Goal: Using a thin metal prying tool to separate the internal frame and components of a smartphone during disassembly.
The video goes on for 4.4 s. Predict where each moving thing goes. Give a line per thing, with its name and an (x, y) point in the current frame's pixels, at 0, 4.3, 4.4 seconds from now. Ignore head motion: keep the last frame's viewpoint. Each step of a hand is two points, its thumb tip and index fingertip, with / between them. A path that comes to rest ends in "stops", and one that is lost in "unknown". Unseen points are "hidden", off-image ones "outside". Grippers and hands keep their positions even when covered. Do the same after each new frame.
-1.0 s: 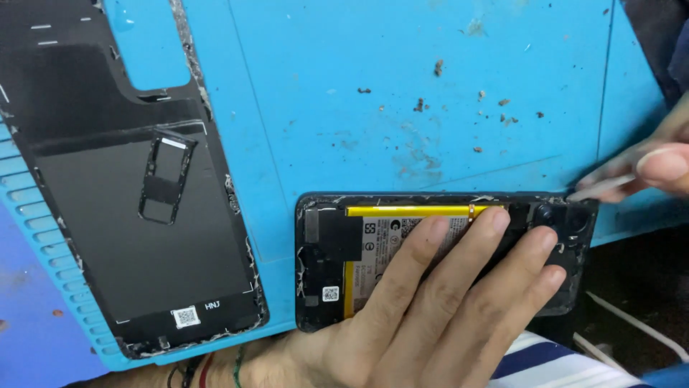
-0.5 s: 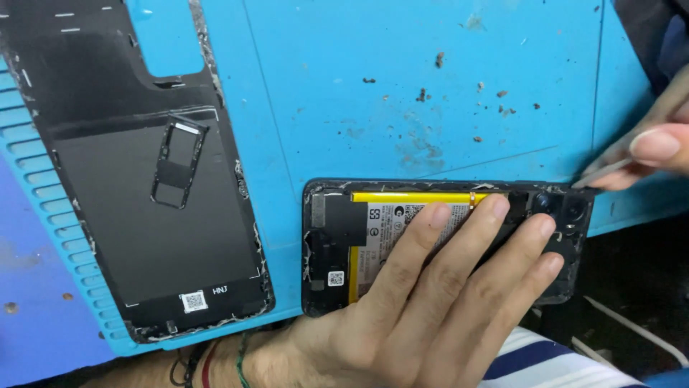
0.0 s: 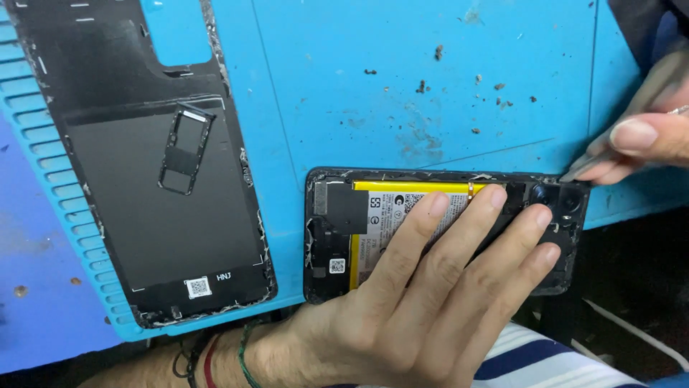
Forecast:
thin metal prying tool: (609, 154) hidden (589, 195)

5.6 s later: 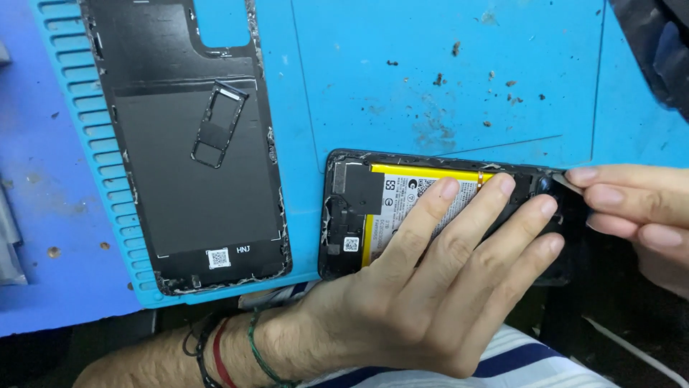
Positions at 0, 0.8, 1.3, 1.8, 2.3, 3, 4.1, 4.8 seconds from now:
thin metal prying tool: (577, 190) (572, 187) (576, 195) (563, 185) (556, 183) (569, 185) (558, 184) (583, 181)
right hand: (637, 226)/(592, 183) (633, 223)/(586, 186) (645, 214)/(590, 196) (627, 217)/(581, 190) (623, 218)/(574, 186) (625, 213)/(581, 180) (624, 217)/(578, 179) (645, 199)/(596, 175)

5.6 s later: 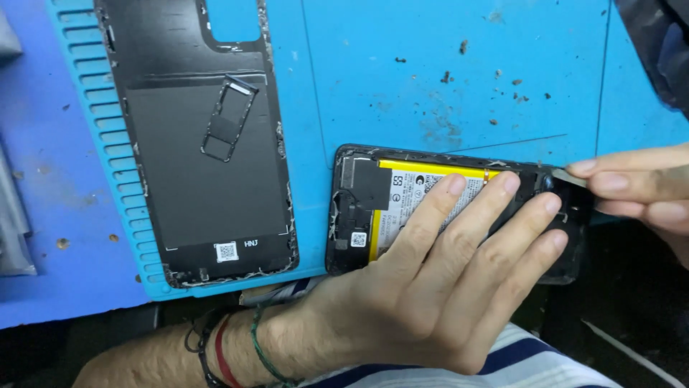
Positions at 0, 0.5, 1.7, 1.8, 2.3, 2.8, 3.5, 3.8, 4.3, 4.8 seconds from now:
thin metal prying tool: (578, 182) (544, 177) (564, 177) (557, 174) (561, 171) (538, 171) stops
left hand: (540, 278)/(567, 230) (535, 288)/(560, 229) (532, 276)/(531, 234) (521, 280)/(531, 228) (532, 276)/(533, 232) (524, 277)/(531, 229) (526, 277)/(530, 230) (525, 285)/(530, 224) (524, 279)/(528, 229) (525, 277)/(527, 231)
right hand: (643, 200)/(591, 177) (602, 220)/(557, 174) (598, 217)/(575, 170) (602, 221)/(570, 178) (606, 200)/(575, 163) (602, 215)/(554, 174) (599, 209)/(553, 170) (602, 201)/(557, 167) (605, 203)/(557, 168) (610, 204)/(560, 167)

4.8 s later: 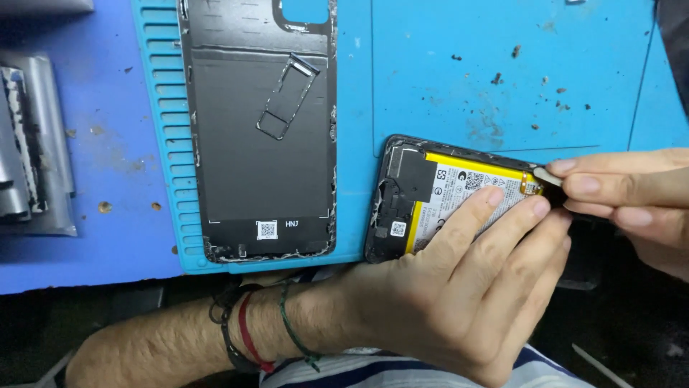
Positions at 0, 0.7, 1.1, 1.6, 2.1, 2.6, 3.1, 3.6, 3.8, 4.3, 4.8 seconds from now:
thin metal prying tool: (554, 181) (548, 179) (558, 181) (556, 182) (560, 182) (566, 178) (543, 173) (552, 172) (570, 177) (567, 176) (546, 169)
left hand: (561, 278)/(561, 235) (552, 282)/(559, 231) (561, 284)/(564, 236) (557, 278)/(558, 232) (557, 280)/(558, 234) (562, 273)/(562, 232) (559, 286)/(565, 228) (559, 279)/(562, 232) (561, 277)/(567, 236) (557, 305)/(564, 256) (502, 266)/(512, 228)
right hand: (625, 220)/(577, 181) (619, 221)/(568, 176) (623, 218)/(576, 179) (624, 221)/(576, 182) (625, 221)/(578, 179) (627, 217)/(581, 170) (625, 220)/(580, 178) (615, 222)/(569, 175) (626, 221)/(586, 179) (619, 217)/(584, 178) (603, 212)/(563, 172)

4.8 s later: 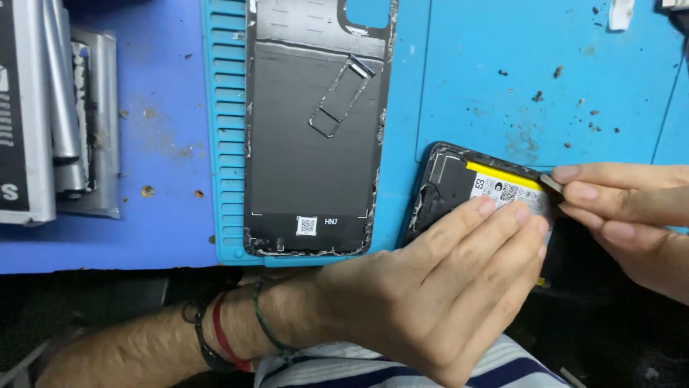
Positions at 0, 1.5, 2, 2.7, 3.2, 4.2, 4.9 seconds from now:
thin metal prying tool: (557, 186) (537, 176) (538, 176) (554, 176) (533, 169) (546, 168) (505, 159)
left hand: (530, 277)/(539, 241) (530, 278)/(533, 241) (537, 275)/(534, 237) (525, 283)/(534, 236) (526, 281)/(531, 234) (511, 286)/(529, 233) (508, 282)/(524, 227)
right hand: (610, 232)/(573, 191) (594, 211)/(551, 175) (596, 222)/(557, 183) (582, 218)/(558, 171) (579, 217)/(543, 172) (573, 207)/(555, 163) (548, 214)/(524, 166)

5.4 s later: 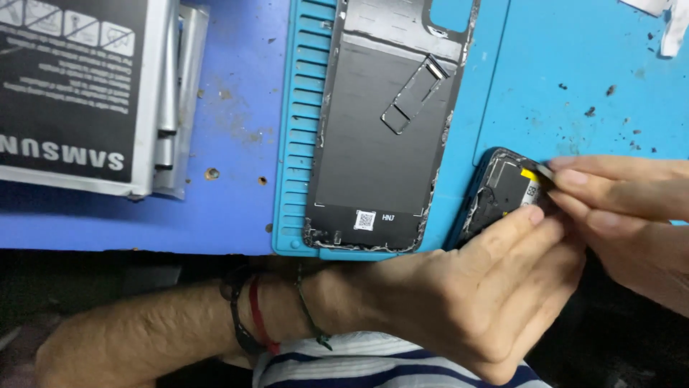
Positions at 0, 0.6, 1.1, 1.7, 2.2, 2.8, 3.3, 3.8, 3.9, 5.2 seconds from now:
opened black smartphone with yellow-edged battery: (561, 248) (562, 250) (561, 246) (572, 236) (558, 247) (556, 234) stops
thin metal prying tool: (550, 176) (578, 189) (581, 167) (650, 168) (551, 182) (547, 173) (533, 167) (525, 165) (541, 170) (534, 169)
left hand: (568, 291)/(566, 244) (568, 295)/(580, 247) (573, 296)/(584, 251) (580, 287)/(591, 254) (571, 298)/(578, 250) (568, 289)/(574, 240) (563, 284)/(578, 235) (561, 292)/(571, 239) stops
right hand: (585, 225)/(563, 174) (606, 219)/(582, 179) (627, 217)/(601, 173) (677, 193)/(662, 181) (585, 225)/(575, 190) (590, 206)/(564, 178) (588, 208)/(549, 166) (582, 202)/(544, 165) (587, 212)/(551, 166) (598, 209)/(556, 167)

